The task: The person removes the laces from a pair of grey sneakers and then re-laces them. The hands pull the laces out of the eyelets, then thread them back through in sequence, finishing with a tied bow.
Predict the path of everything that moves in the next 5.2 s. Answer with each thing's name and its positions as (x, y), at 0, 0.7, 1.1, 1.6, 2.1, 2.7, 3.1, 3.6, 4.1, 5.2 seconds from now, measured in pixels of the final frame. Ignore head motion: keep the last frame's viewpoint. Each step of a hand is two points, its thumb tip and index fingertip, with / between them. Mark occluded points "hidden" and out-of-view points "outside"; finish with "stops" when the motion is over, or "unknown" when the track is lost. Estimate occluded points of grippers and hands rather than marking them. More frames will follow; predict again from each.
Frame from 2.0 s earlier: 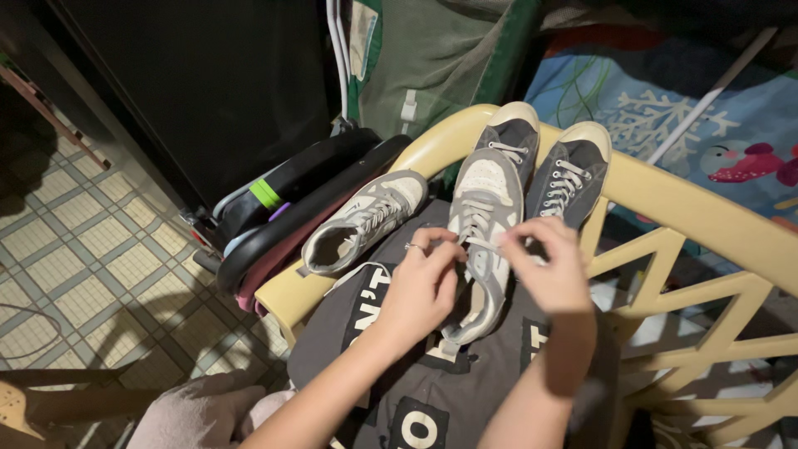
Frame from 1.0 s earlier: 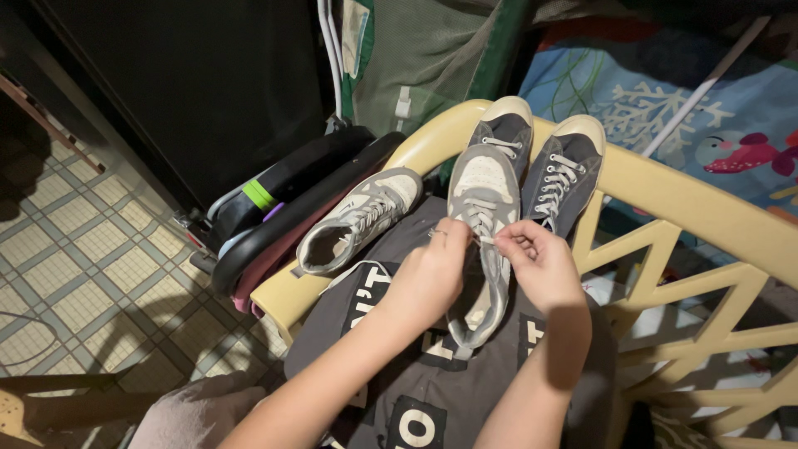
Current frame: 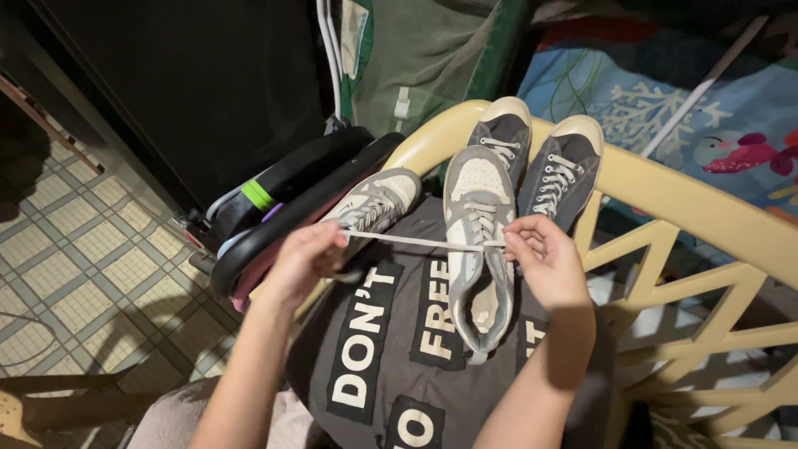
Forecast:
grey and white sneaker: (480, 243) (477, 245) (476, 245) (478, 244) (481, 242) (395, 203) (389, 201) (387, 202) (403, 209) (443, 209)
light grey shoelace: (436, 243) (384, 238) (380, 238) (400, 247) (477, 231) (425, 210) (452, 206) (460, 201) (452, 222) (440, 218)
left hand: (334, 224)/(339, 246) (210, 215)/(219, 234) (202, 219)/(208, 228) (235, 216)/(246, 213) (459, 267)/(443, 249) (377, 236)/(364, 228) (374, 239)/(359, 230) (376, 242)/(360, 231) (393, 243)/(377, 233) (421, 253)/(408, 236)
right hand: (508, 238)/(508, 233) (506, 237)/(505, 232) (504, 238)/(504, 232) (504, 235)/(503, 231) (498, 235)/(497, 231) (533, 213)/(526, 209) (615, 209)/(607, 193) (622, 213)/(638, 189) (609, 217)/(626, 202) (467, 229)/(474, 219)

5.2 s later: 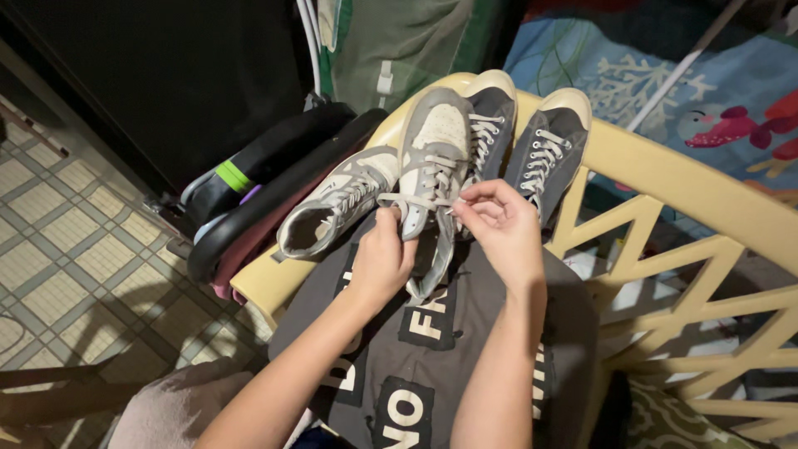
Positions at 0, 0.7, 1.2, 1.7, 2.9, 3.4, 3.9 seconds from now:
left hand: (412, 233)/(398, 216) (411, 231)/(396, 216) (415, 232)/(396, 212) (379, 202)/(385, 199) (436, 229)/(420, 197) (407, 218)/(394, 198) (406, 216)/(396, 205)
right hand: (459, 208)/(466, 197) (443, 212)/(446, 205) (448, 224)/(451, 213) (453, 226)/(455, 214) (451, 221)/(454, 211) (449, 221)/(437, 207) (432, 216)/(438, 208)

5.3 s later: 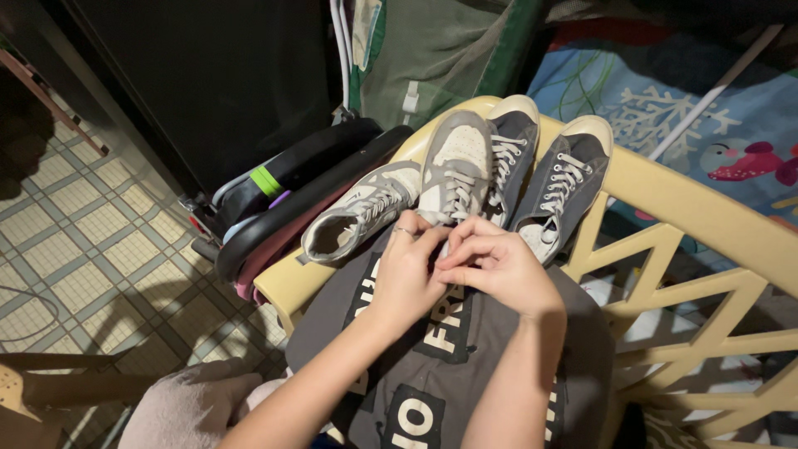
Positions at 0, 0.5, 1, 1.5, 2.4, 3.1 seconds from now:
light grey shoelace: (453, 210) (456, 216) (451, 224) (458, 230) (449, 250) (445, 257)
left hand: (447, 261)/(447, 234) (438, 239)/(435, 241) (449, 252)/(442, 231) (454, 278)/(447, 237) (453, 266)/(447, 232) (441, 241)/(439, 240)
right hand: (448, 278)/(448, 268) (455, 250)/(455, 231) (452, 242)/(454, 234) (439, 313)/(427, 299) (451, 266)/(453, 261) (456, 258)/(477, 235)

